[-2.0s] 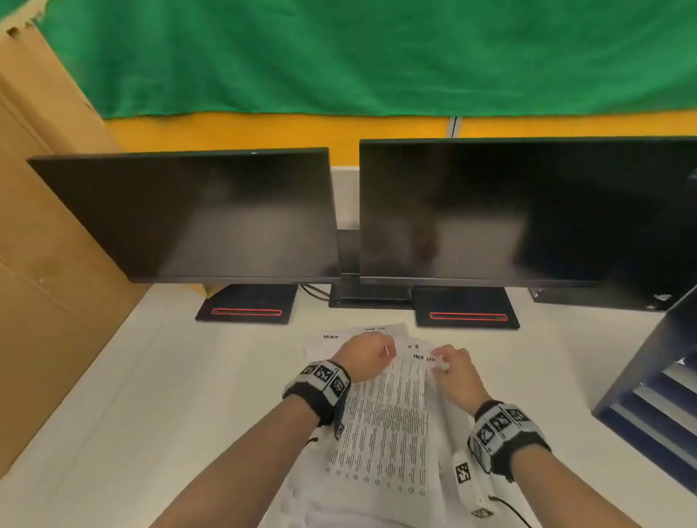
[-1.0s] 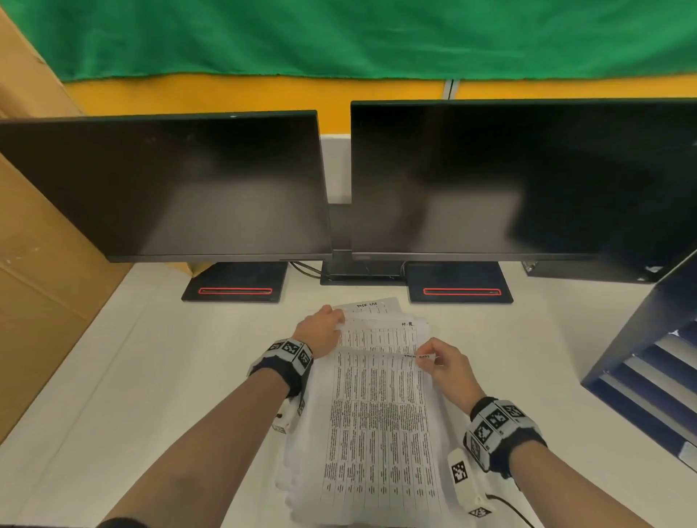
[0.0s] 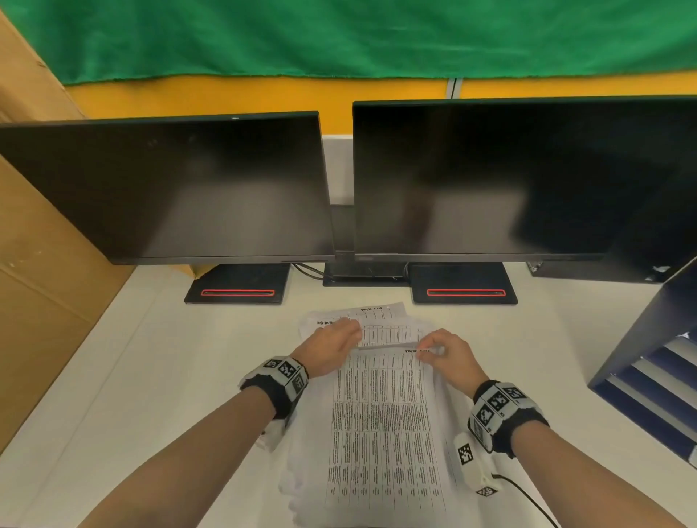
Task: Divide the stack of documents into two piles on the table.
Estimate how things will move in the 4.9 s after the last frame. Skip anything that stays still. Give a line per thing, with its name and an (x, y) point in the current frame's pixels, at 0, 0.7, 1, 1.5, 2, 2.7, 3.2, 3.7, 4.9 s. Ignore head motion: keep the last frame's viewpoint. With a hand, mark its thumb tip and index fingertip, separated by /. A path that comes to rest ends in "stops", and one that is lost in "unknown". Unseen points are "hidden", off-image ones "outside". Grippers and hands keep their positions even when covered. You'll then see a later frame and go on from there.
thick stack of printed documents: (376, 425) (372, 429) (372, 428) (372, 425) (373, 424) (413, 423) (376, 419) (371, 422) (369, 422)
printed task list sheet: (372, 311) (376, 314) (376, 326) (377, 324) (367, 311) (346, 402) (372, 416) hidden hidden
left hand: (360, 334)/(358, 340) (369, 343)/(363, 350) (357, 335)/(356, 332) (370, 326)/(366, 320) (356, 288)/(357, 280) (357, 310)/(359, 318) (394, 346)/(394, 344) (366, 333)/(368, 331) (360, 335)/(359, 332)
right hand: (418, 355)/(420, 354) (411, 364)/(408, 366) (413, 364)/(408, 366) (412, 357)/(407, 359) (411, 357)/(410, 358) (414, 346)/(412, 346) (410, 337)/(403, 346) (412, 367)/(404, 367) (420, 381)/(411, 372)

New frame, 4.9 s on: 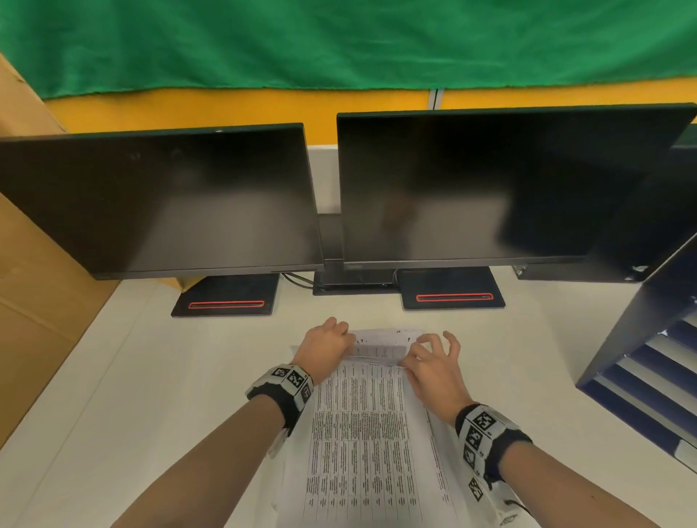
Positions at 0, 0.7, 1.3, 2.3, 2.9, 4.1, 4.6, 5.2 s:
printed task list sheet: hidden hidden hidden (383, 341) (311, 290) (366, 433) hidden hidden
left hand: (351, 344)/(351, 340) (349, 334)/(350, 334) (338, 357)/(341, 356) (350, 338)/(358, 323) (245, 224)/(253, 231) (351, 343)/(353, 343) (354, 368)/(352, 365) (320, 349)/(330, 340)
right hand: (412, 387)/(403, 379) (405, 376)/(401, 375) (402, 375)/(398, 373) (407, 365)/(399, 365) (401, 357)/(396, 355) (409, 388)/(400, 391) (411, 384)/(403, 381) (412, 390)/(402, 386)

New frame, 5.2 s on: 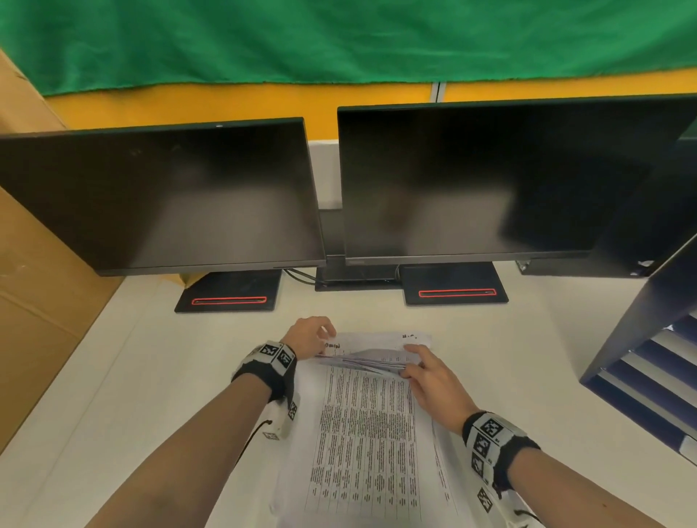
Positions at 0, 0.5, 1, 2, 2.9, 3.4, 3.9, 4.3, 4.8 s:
printed task list sheet: hidden hidden hidden (371, 355) (296, 292) (263, 269) (360, 414) (372, 430) hidden
left hand: (323, 344)/(333, 336) (333, 346)/(329, 347) (336, 348)/(338, 345) (337, 348)/(335, 343) (213, 244)/(217, 249) (172, 272)/(178, 271) (316, 336)/(324, 339) (339, 317)/(334, 329) (351, 341)/(355, 328)
right hand: (414, 385)/(404, 381) (410, 385)/(398, 383) (402, 378)/(393, 380) (404, 391)/(395, 389) (404, 353)/(401, 352) (410, 354)/(408, 345) (414, 348)/(405, 347) (409, 372)/(402, 370) (420, 401)/(396, 393)

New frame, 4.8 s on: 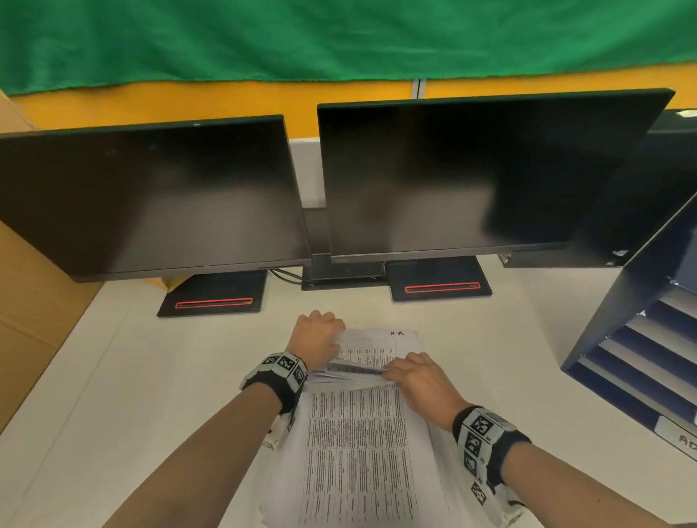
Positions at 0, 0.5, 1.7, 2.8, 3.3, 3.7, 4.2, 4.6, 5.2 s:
thick stack of printed documents: (357, 433) (354, 433) (352, 434) (349, 434) (379, 435) (359, 423) (352, 423) (351, 426) (348, 432)
printed task list sheet: hidden hidden (363, 340) (314, 295) (287, 361) (345, 422) (342, 427) hidden hidden
left hand: (339, 339)/(342, 325) (330, 354)/(340, 340) (356, 349)/(345, 349) (287, 254)/(295, 245) (267, 259)/(271, 266) (351, 356)/(350, 358) (344, 317)/(343, 323) (342, 337)/(335, 341) (345, 355)/(335, 359)
right hand: (408, 396)/(385, 388) (398, 381)/(383, 366) (394, 380)/(374, 371) (385, 361)/(375, 359) (384, 347)/(383, 338) (389, 348)/(385, 351) (396, 381)/(380, 374) (402, 394)/(383, 376) (403, 399)/(380, 381)

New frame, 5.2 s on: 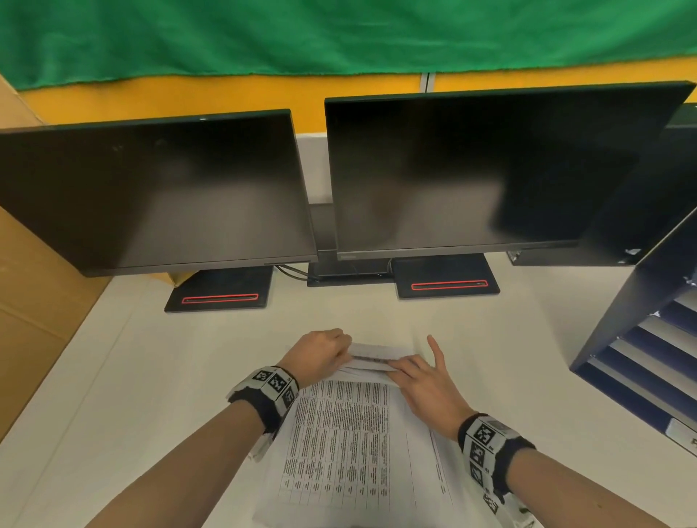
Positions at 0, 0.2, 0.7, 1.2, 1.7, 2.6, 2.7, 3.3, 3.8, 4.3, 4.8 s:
thick stack of printed documents: (354, 431) (354, 433) (350, 431) (345, 428) (347, 426) (352, 422) (361, 413) stops
thin bundle of task list documents: hidden hidden hidden hidden hidden (345, 413) (351, 406) (362, 244) (344, 271) (339, 254) (341, 249)
left hand: (351, 352)/(340, 356) (331, 335)/(338, 332) (322, 336)/(319, 337) (319, 343)/(315, 345) (308, 339)/(309, 330) (312, 355)/(310, 352) (310, 348)/(311, 343) (314, 211)/(310, 203) (305, 251)/(293, 241) (306, 253)/(303, 249) (301, 262)/(303, 257)
right hand: (408, 397)/(385, 378) (411, 404)/(388, 388) (406, 387)/(379, 379) (367, 375)/(354, 358) (399, 392)/(371, 376) (388, 355)/(392, 353) (400, 334)/(401, 337) (414, 222)/(406, 211) (388, 242)/(393, 234) (374, 252)/(376, 247) (384, 244)/(378, 236)

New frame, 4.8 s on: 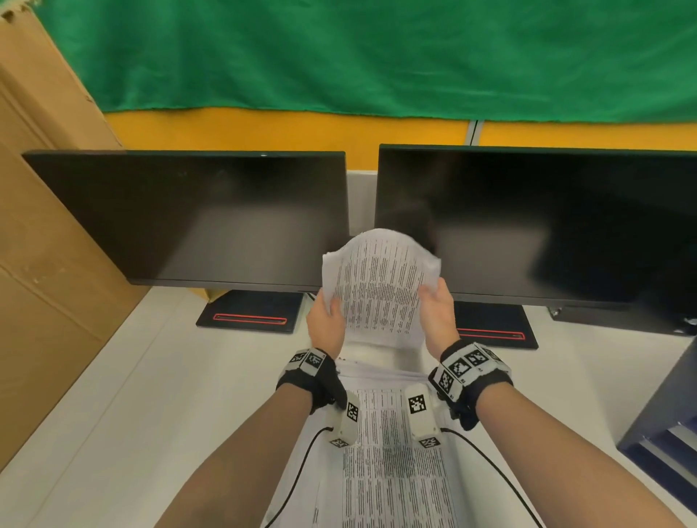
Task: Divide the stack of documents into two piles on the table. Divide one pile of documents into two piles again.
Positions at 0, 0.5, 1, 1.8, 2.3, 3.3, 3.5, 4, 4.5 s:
thick stack of printed documents: (383, 455) (383, 455) (383, 455) (383, 455) (383, 455) (374, 471) (374, 470) (380, 475) (378, 476)
thin bundle of task list documents: (381, 292) (234, 357) (161, 440) (122, 431) stops
left hand: (336, 295)/(337, 290) (179, 357)/(174, 345) (112, 429)/(92, 420) (198, 415)/(194, 386) (349, 408)/(348, 382) (324, 363)/(335, 371) (342, 378)/(343, 378) (357, 373)/(361, 376) (359, 387)/(355, 383)
right hand: (421, 287)/(416, 278) (395, 407)/(382, 386) (392, 437)/(392, 397) (399, 437)/(399, 398) (447, 406)/(429, 385) (425, 398)/(414, 399) (418, 408)/(411, 409) (429, 417)/(423, 417) (426, 417)/(419, 417)

